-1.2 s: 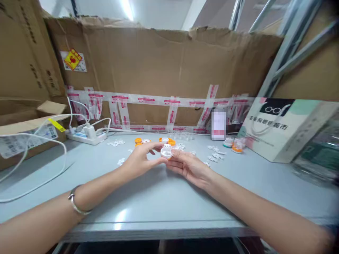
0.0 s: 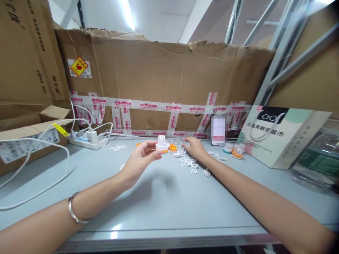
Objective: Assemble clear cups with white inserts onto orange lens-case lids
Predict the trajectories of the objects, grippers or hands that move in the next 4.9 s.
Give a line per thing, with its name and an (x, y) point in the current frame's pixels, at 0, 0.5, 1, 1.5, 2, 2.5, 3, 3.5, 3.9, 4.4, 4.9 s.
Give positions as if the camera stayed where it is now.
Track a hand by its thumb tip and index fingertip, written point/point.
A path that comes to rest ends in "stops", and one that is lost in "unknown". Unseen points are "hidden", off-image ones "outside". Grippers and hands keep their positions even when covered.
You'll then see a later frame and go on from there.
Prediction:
orange lid with white insert: (162, 147) (166, 154) (166, 156) (165, 157) (165, 157) (165, 156) (166, 157) (164, 156) (166, 158) (166, 165) (161, 153)
clear plastic cup: (185, 143) (167, 146) (168, 147) (167, 147) (168, 147) (167, 148) (168, 149) (166, 153) (167, 149) (166, 154) (159, 146)
left hand: (161, 150)/(161, 144) (167, 156)/(166, 152) (166, 157)/(165, 152) (165, 158)/(166, 153) (164, 158)/(166, 153) (165, 157)/(166, 152) (164, 158)/(165, 154) (169, 160)/(165, 156) (168, 166)/(161, 156) (164, 169)/(168, 146) (160, 158)/(158, 143)
right hand: (183, 144)/(183, 140) (171, 144)/(167, 138) (172, 146)/(166, 140) (169, 167)/(164, 138) (170, 158)/(165, 140) (170, 151)/(167, 143) (172, 148)/(172, 144) (167, 150)/(170, 147) (166, 163)/(166, 142) (168, 168)/(164, 147) (164, 154)/(158, 151)

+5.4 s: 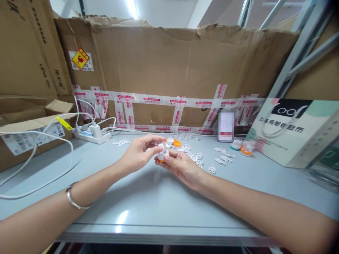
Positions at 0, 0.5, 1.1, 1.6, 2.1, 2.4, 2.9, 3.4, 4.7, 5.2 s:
orange lid with white insert: (162, 158) (163, 157) (174, 145) (236, 144) hidden hidden hidden (228, 145) stops
clear plastic cup: (163, 150) (163, 150) (174, 138) hidden hidden hidden hidden (228, 141) stops
round white lid base: (151, 152) (151, 152) (151, 152) (151, 152) (151, 152) (151, 152) (151, 152) hidden (170, 166) (170, 167)
small white gear with shaft: hidden hidden hidden hidden hidden (118, 141) (144, 141) (169, 168) hidden hidden
left hand: (163, 147)/(165, 141) (163, 148)/(166, 143) (158, 142)/(166, 135) (155, 140)/(162, 135) (128, 133)/(130, 133) (118, 142)/(119, 141) (144, 142)/(143, 143) (169, 161)/(166, 163) (169, 168)/(168, 171) (150, 142)/(151, 143)
right hand: (164, 157)/(160, 154) (164, 155)/(159, 156) (171, 141)/(171, 140) (223, 141)/(227, 137) (222, 142)/(225, 137) (225, 142)/(225, 137) (213, 131)/(214, 128) (197, 136)/(195, 134) (193, 139)/(191, 141) (189, 142)/(187, 143)

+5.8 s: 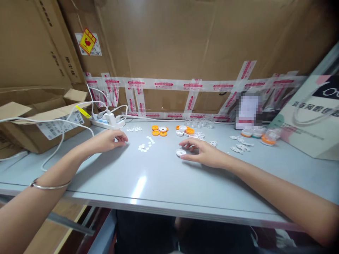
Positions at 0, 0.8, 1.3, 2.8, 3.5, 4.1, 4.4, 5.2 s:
round white lid base: (181, 153) (184, 140) (187, 145) (189, 154) (189, 147) (182, 141) stops
left hand: (127, 144)/(126, 143) (139, 135)/(136, 135) (138, 137)/(137, 138) (185, 153)/(187, 156) (176, 151)/(186, 147) (173, 152)/(183, 141) stops
right hand: (182, 157)/(180, 147) (187, 145)/(184, 139) (190, 153)/(185, 145) (191, 162)/(186, 153) (190, 154)/(184, 147) (184, 145)/(179, 140) (184, 145)/(179, 141) (184, 146)/(179, 144)

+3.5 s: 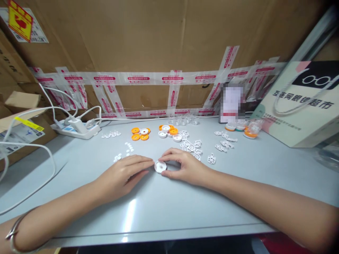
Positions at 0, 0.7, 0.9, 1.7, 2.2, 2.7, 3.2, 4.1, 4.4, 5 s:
round white lid base: (160, 167) (156, 156) (156, 156) (155, 157) (154, 157) (151, 167) (152, 177) (152, 183) (153, 183) (151, 186)
small white gear: hidden hidden hidden hidden hidden hidden (106, 178) (111, 176) (131, 172) (149, 182)
left hand: (146, 173)/(158, 165) (145, 170)/(157, 154) (146, 172)/(157, 155) (146, 170)/(156, 157) (146, 170)/(157, 158) (126, 161)/(137, 150) (107, 181)/(111, 175) (104, 183)/(111, 180) (125, 177)/(132, 176) (142, 184)/(150, 180)
right hand: (163, 173)/(157, 163) (159, 158)/(154, 152) (159, 159)/(153, 153) (158, 160)/(153, 158) (156, 161)/(154, 160) (156, 171)/(151, 168) (156, 186)/(152, 174) (155, 190)/(147, 176) (155, 190)/(147, 176) (155, 195)/(146, 170)

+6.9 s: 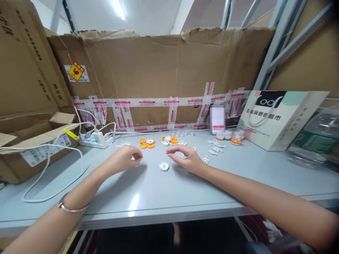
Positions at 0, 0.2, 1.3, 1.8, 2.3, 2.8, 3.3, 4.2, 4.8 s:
round orange cap: (174, 140) (174, 140) (174, 140) (174, 140) (174, 140) (174, 140) (172, 135) (163, 158) (161, 158)
small white gear: (141, 157) (161, 155) (165, 165) (165, 164) hidden hidden hidden hidden hidden
left hand: (140, 160)/(142, 162) (157, 156)/(159, 157) (165, 171)/(163, 165) (165, 171)/(164, 165) (165, 171)/(164, 165) (162, 170)/(163, 164) (161, 169)/(162, 164) (161, 157)/(164, 156) (159, 158)/(159, 159)
right hand: (170, 156)/(167, 153) (167, 162)/(164, 157) (169, 165)/(166, 167) (170, 165)/(167, 167) (171, 162)/(166, 164) (177, 140)/(178, 137) (171, 134)/(171, 135) (158, 154)/(165, 159) (166, 169)/(165, 155)

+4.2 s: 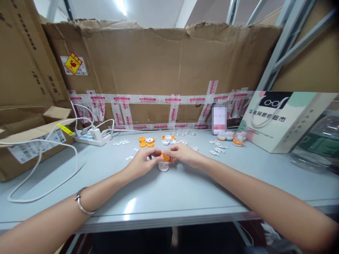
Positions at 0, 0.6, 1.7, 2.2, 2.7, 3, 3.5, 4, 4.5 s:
round orange cap: (165, 157) (162, 158) (163, 164) stops
left hand: (163, 156)/(165, 155) (161, 157)/(160, 158) (160, 164)/(160, 166) (158, 166)/(160, 169) (156, 164)/(159, 171) (154, 166)/(159, 171) (154, 166)/(159, 172) (163, 168)/(164, 166) (160, 165)/(163, 165)
right hand: (160, 154)/(167, 158) (167, 169)/(167, 154) (163, 172)/(167, 157) (162, 173)/(166, 158) (162, 173)/(165, 158) (162, 173)/(165, 158) (162, 174)/(165, 159) (203, 140)/(203, 139) (214, 144)/(211, 143)

